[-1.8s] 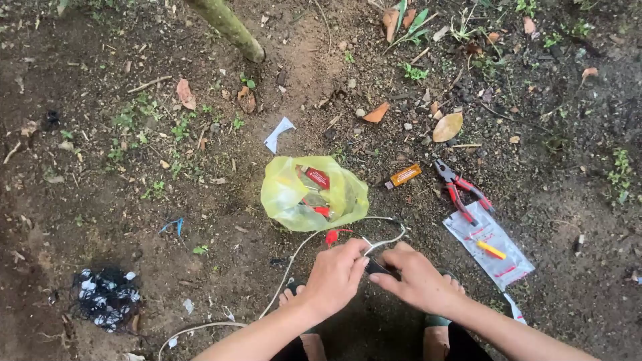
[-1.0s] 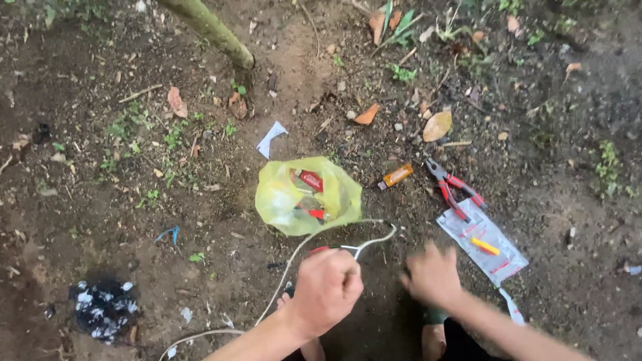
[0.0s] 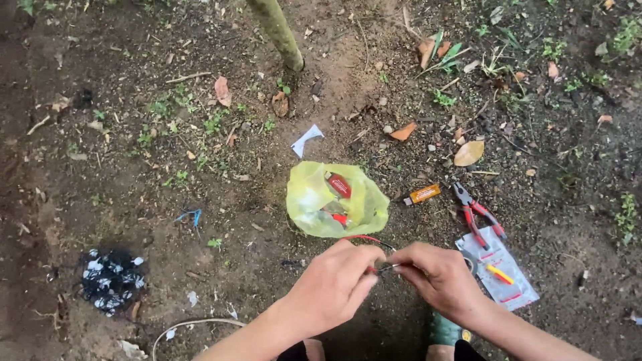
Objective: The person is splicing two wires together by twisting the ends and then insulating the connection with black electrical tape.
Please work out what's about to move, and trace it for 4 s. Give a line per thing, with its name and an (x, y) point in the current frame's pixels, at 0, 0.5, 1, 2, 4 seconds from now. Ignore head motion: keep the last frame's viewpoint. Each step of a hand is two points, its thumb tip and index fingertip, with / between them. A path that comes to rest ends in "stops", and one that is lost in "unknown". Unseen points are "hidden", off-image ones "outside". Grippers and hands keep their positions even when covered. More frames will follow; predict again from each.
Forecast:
white cable with red bulb socket: (384, 267) (385, 277) (380, 274) (381, 274) (399, 269)
left hand: (375, 278)/(379, 263) (373, 273)/(363, 284) (366, 268)/(369, 263) (378, 278)/(363, 274) unknown
right hand: (395, 270)/(390, 264) (384, 280)/(389, 290) (382, 281)/(385, 288) (386, 280)/(385, 257) (405, 275)/(404, 253)

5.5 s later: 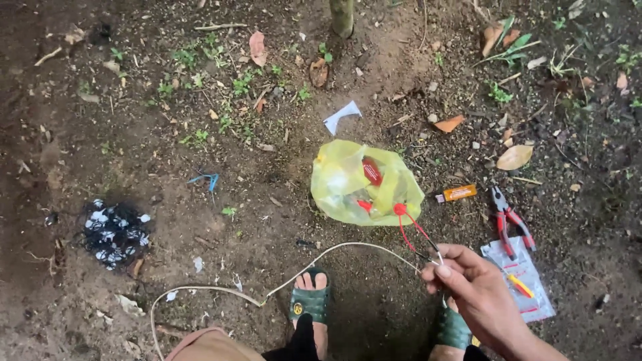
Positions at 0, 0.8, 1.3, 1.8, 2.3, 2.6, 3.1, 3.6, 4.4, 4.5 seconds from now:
white cable with red bulb socket: (425, 269) (426, 268) (432, 295) (414, 262) (378, 250) (368, 249) (400, 258) (390, 264) (326, 280) (325, 285)
yellow plastic bag of parts: (365, 183) (365, 183) (365, 183) (365, 183) (365, 183) (365, 183) (358, 182) (334, 181) (340, 181) (340, 181)
right hand: (439, 266)/(433, 254) (436, 269)/(430, 254) (449, 262)/(442, 249) (412, 265)/(401, 254) (374, 252)/(367, 264) (365, 260)/(351, 256) (398, 264)/(378, 262) (390, 234)/(375, 232) (316, 289)/(312, 284) (319, 297)/(315, 290)

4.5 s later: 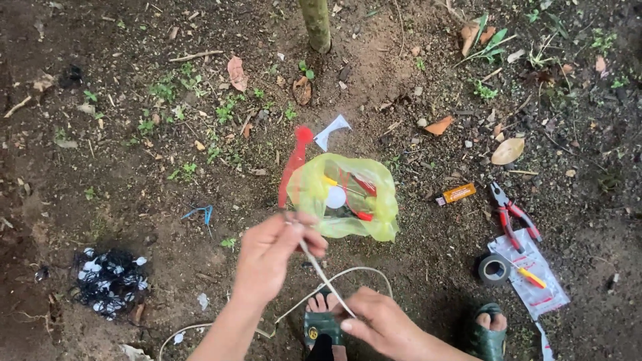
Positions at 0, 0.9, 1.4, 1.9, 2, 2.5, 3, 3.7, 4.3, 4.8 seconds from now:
white cable with red bulb socket: (348, 311) (377, 290) (379, 282) (378, 273) (377, 272) (384, 289) (426, 326) (407, 286) (451, 295) (434, 277)
left hand: (299, 227)/(317, 224) (343, 240)/(351, 225) (372, 274)/(374, 267) (357, 255)/(353, 247) (357, 256)/(351, 247) (378, 289)/(366, 271) (420, 329)/(448, 314) (401, 291)/(406, 288) (461, 308)/(447, 288) (432, 284)/(437, 267)
right hand: (343, 324)/(336, 315) (372, 305)/(359, 282) (382, 288)/(373, 294) (389, 286)/(373, 274) (388, 284)/(377, 267) (386, 297)/(376, 303) (518, 230)/(457, 209) (546, 200)/(544, 193) (577, 144)/(583, 139) (618, 125)/(595, 131)

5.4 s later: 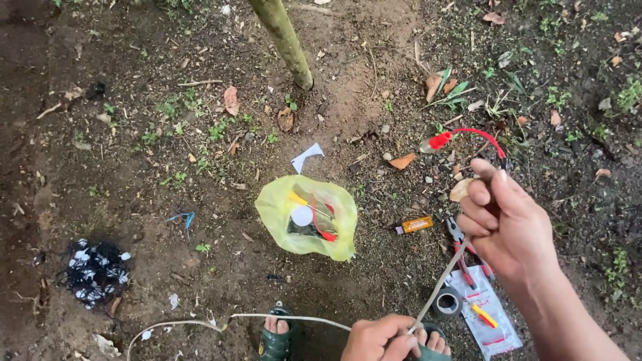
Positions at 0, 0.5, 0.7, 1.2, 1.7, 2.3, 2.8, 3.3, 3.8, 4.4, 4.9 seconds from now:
white cable with red bulb socket: (409, 333) (421, 343) (410, 329) (400, 316) (378, 293) outside (344, 344) outside (319, 310) (287, 309) outside
left hand: (410, 336)/(421, 330) (422, 352)/(430, 349) (413, 335)/(422, 337) (399, 316)/(407, 316) (376, 300)/(382, 302) outside outside outside (272, 332)/(271, 341) (215, 328)/(223, 335) outside
right hand: (494, 172)/(474, 164) (479, 183)/(457, 177) (465, 185)/(444, 171) (441, 212)/(417, 210) (469, 199)/(442, 201) (391, 250)/(363, 255) (451, 223)/(420, 221) (470, 223)/(433, 223) (477, 218)/(449, 206) (470, 239)/(447, 236) (321, 286)/(308, 305)

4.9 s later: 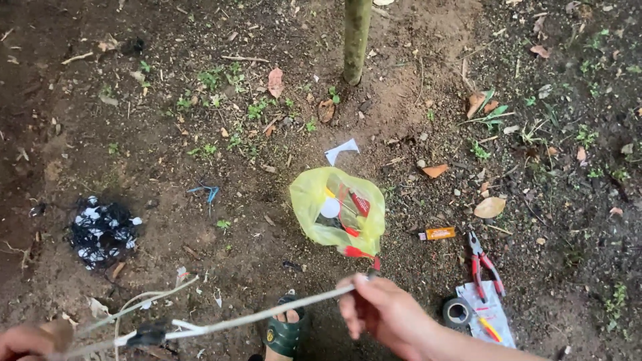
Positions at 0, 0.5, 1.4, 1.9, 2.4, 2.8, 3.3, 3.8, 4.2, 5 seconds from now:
white cable with red bulb socket: (152, 335) (239, 247) (383, 221) (441, 230) (438, 228) (411, 213) (435, 196) (480, 190) (486, 186) (463, 186)
left hand: (49, 358)/(62, 353) (146, 295)/(155, 299) (351, 261)/(356, 273) (370, 279)/(379, 284) (340, 286)/(346, 295) (365, 269)/(371, 278) (361, 275)/(365, 283) (344, 277)/(354, 270) (341, 269)/(346, 277) (353, 279)/(361, 287)
right hand: (354, 276)/(339, 293) (359, 225)/(348, 241) (432, 233)/(417, 231) (433, 231)/(422, 238) (449, 219)/(434, 222) (390, 237)/(381, 236) (418, 213)/(408, 211) (441, 212)/(432, 214) (448, 209)/(438, 205) (398, 236)/(385, 242)

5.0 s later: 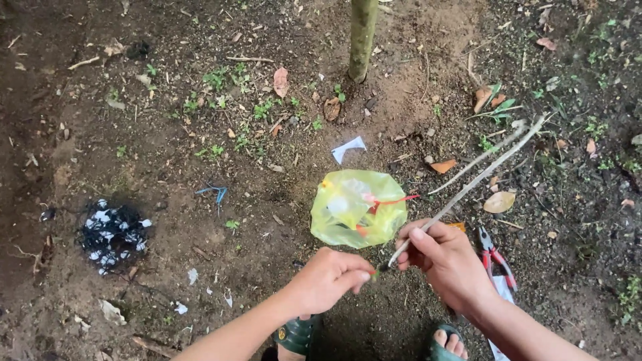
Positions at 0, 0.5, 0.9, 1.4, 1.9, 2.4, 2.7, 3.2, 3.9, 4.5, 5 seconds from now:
white cable with red bulb socket: (476, 180) (450, 161) (472, 163) (456, 158) (477, 166) (404, 173) (444, 167) (481, 186) (485, 191) (482, 197) (489, 221)
left hand: (367, 276)/(375, 284) (373, 265)/(380, 272) (387, 262)/(375, 250) (391, 267)/(393, 276) (393, 266)/(398, 264) (388, 276)/(393, 279) (403, 272)/(392, 256) (386, 266)/(386, 261) (383, 262)/(390, 258) (385, 269)/(394, 267) (393, 281)/(404, 276)
right hand: (412, 232)/(398, 238) (406, 233)/(399, 232) (416, 226)/(408, 223) (418, 230)/(409, 228) (415, 234)/(408, 229) (401, 239)/(387, 236) (410, 237)/(405, 237) (414, 241)/(415, 249) (412, 243)/(409, 250) (407, 286)/(410, 269) (411, 283)/(411, 282)

